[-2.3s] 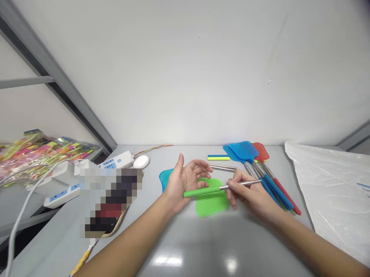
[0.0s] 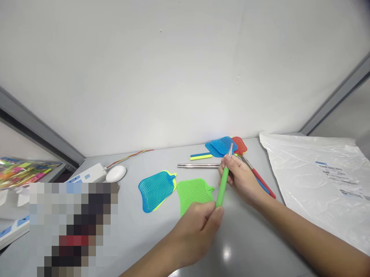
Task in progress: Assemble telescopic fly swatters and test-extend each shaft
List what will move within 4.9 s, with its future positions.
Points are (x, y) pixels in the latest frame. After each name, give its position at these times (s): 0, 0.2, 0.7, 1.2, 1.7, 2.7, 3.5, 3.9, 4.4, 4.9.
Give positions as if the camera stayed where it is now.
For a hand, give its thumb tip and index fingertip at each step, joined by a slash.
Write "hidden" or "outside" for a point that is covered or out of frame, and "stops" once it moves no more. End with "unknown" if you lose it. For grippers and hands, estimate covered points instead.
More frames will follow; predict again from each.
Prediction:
telescopic metal shaft with green grip: (224, 177) (223, 179) (185, 195) (185, 201) (192, 215) (193, 211) (191, 218) (190, 219) (175, 212) (172, 217)
green mesh swatter head: (194, 195) (194, 195) (194, 195) (204, 201) (223, 153) (222, 155) (219, 158) (221, 158) (222, 172) (219, 178)
left hand: (222, 208)/(210, 230) (223, 208)/(226, 224) (184, 173)/(189, 198) (187, 176)/(194, 209) (201, 191)/(203, 218) (202, 185)/(208, 210) (202, 184)/(197, 209) (201, 185)/(204, 210) (198, 191)/(201, 211) (200, 194)/(195, 213)
right hand: (226, 156)/(224, 169) (221, 160)/(221, 173) (200, 199)/(199, 177) (205, 201)/(206, 183) (228, 157)/(229, 163) (221, 160)/(226, 180) (217, 167)/(224, 180) (218, 168)/(224, 181) (226, 165)/(220, 165) (220, 183)/(215, 180)

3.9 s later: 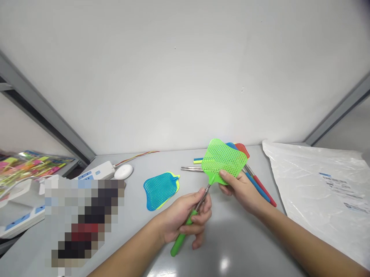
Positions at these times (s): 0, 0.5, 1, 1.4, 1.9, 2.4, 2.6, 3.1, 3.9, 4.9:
telescopic metal shaft with green grip: (192, 218) (178, 211) (175, 215) (175, 216) (182, 223) (177, 221) (183, 214) (192, 200) (210, 182) (209, 184)
green mesh swatter head: (224, 161) (223, 175) (221, 180) (220, 181) (220, 181) (219, 179) (212, 163) (169, 148) (150, 169) (156, 161)
left hand: (204, 187)/(205, 210) (201, 192)/(203, 212) (202, 195)/(196, 213) (203, 197)/(198, 215) (203, 200)/(210, 205) (199, 198)/(209, 190) (198, 187)/(203, 180) (186, 173)/(189, 168) (132, 155)/(150, 151) (169, 165)/(170, 159)
right hand: (220, 171)/(226, 184) (228, 169)/(222, 169) (221, 186)/(217, 183) (221, 184)/(217, 182) (219, 173)/(217, 175) (220, 170)/(222, 169) (227, 164)/(223, 161) (193, 213)/(191, 190) (212, 188)/(211, 187) (211, 189)/(206, 188)

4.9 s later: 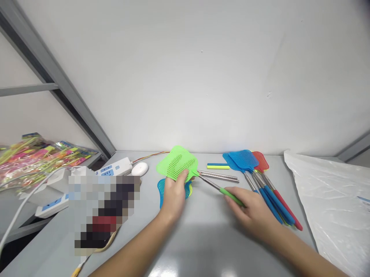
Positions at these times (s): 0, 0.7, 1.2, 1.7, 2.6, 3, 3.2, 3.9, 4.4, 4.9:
telescopic metal shaft with green grip: (225, 192) (233, 206) (230, 201) (214, 189) (209, 186) (204, 187) (201, 184) (192, 180) (191, 192) (178, 180)
green mesh swatter head: (179, 165) (193, 170) (183, 162) (154, 147) (139, 140) (124, 139) (113, 135) (86, 127) (64, 191) (56, 168)
left hand: (187, 168)/(187, 162) (216, 190)/(218, 189) (206, 179)/(208, 179) (185, 164)/(188, 168) (191, 166)/(196, 172) (172, 160)/(177, 165) (211, 185)/(214, 187) (191, 175)/(198, 181) (211, 187)/(206, 202) (181, 171)/(178, 187)
right hand: (228, 198)/(222, 196) (222, 202)/(216, 205) (223, 197)/(232, 211) (225, 201)/(225, 207) (222, 197)/(225, 204) (223, 199)/(226, 205) (224, 199)/(226, 205) (224, 199)/(228, 204) (228, 198)/(227, 198) (238, 187)/(241, 189)

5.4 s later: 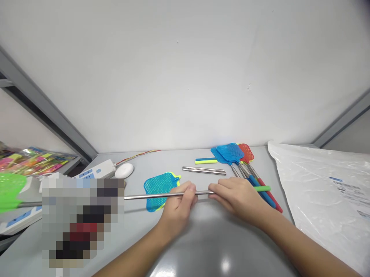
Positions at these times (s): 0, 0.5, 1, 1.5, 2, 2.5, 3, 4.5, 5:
telescopic metal shaft with green grip: (159, 195) (154, 178) (144, 183) (140, 175) (143, 188) (142, 173) (144, 176) (156, 184) (167, 175)
green mesh swatter head: (8, 190) outside hidden hidden hidden hidden hidden outside outside
left hand: (194, 184)/(191, 204) (165, 168)/(165, 188) (174, 171)/(173, 190) (157, 164)/(158, 187) (184, 172)/(180, 192) (163, 163)/(164, 185) (161, 164)/(168, 182) (163, 169)/(165, 189) (173, 165)/(169, 184)
right hand: (212, 196)/(212, 192) (226, 178)/(231, 182) (223, 182)/(230, 186) (225, 179)/(231, 183) (223, 180)/(232, 183) (228, 173)/(235, 175) (227, 175)/(240, 178) (226, 175)/(237, 183) (233, 167)/(245, 177)

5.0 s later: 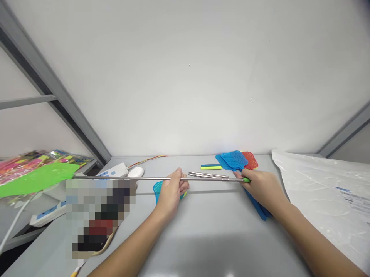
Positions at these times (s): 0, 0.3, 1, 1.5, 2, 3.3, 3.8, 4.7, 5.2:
telescopic metal shaft with green grip: (176, 178) (174, 183) (173, 190) (200, 172) (201, 177) (228, 171) (231, 179) (211, 199) (211, 199)
green mesh swatter head: (39, 178) (35, 178) (28, 185) (84, 171) (85, 175) (154, 159) (170, 171) (164, 163) (169, 160)
left hand: (182, 169)/(179, 186) (186, 170)/(183, 188) (195, 178)/(193, 197) (163, 159)/(164, 178) (180, 167)/(180, 185) (161, 161)/(163, 164) unknown
right hand: (238, 173)/(249, 184) (236, 175)/(246, 185) (229, 182)/(240, 193) (244, 169)/(256, 178) (239, 172)/(250, 184) (243, 171)/(251, 181) (237, 178)/(246, 185) (210, 205)/(220, 214) (214, 205)/(214, 212)

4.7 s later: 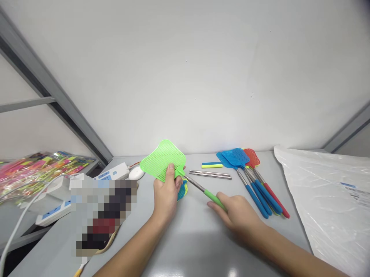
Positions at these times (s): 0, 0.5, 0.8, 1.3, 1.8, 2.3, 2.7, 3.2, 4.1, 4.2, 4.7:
telescopic metal shaft with green grip: (212, 197) (212, 197) (212, 198) (215, 194) (249, 181) (270, 187) (268, 188) (266, 185) stops
green mesh swatter head: (164, 162) (169, 159) (171, 158) (172, 167) (218, 150) (247, 152) (242, 155) stops
bare telescopic metal shaft: (210, 175) (210, 175) (210, 175) (210, 175) (210, 175) (210, 175) (210, 175) (210, 175) (210, 175) (210, 175) (213, 184)
left hand: (175, 165)/(179, 175) (183, 167)/(191, 170) (184, 168)/(188, 176) (155, 160)/(163, 152) (177, 168)/(184, 157) (200, 184)/(204, 181) (198, 184)/(201, 182) (188, 199)/(186, 173) (199, 196)/(196, 173) (199, 193)/(196, 174) (200, 189)/(200, 181)
right hand: (211, 203)/(221, 212) (215, 203)/(215, 210) (214, 205)/(208, 198) (220, 200)/(218, 198) (242, 177)/(248, 187) (259, 168)/(265, 178) (258, 170)/(262, 176) (228, 183)/(231, 185) (220, 186)/(220, 178) (219, 185)/(220, 178) (220, 186)/(223, 184)

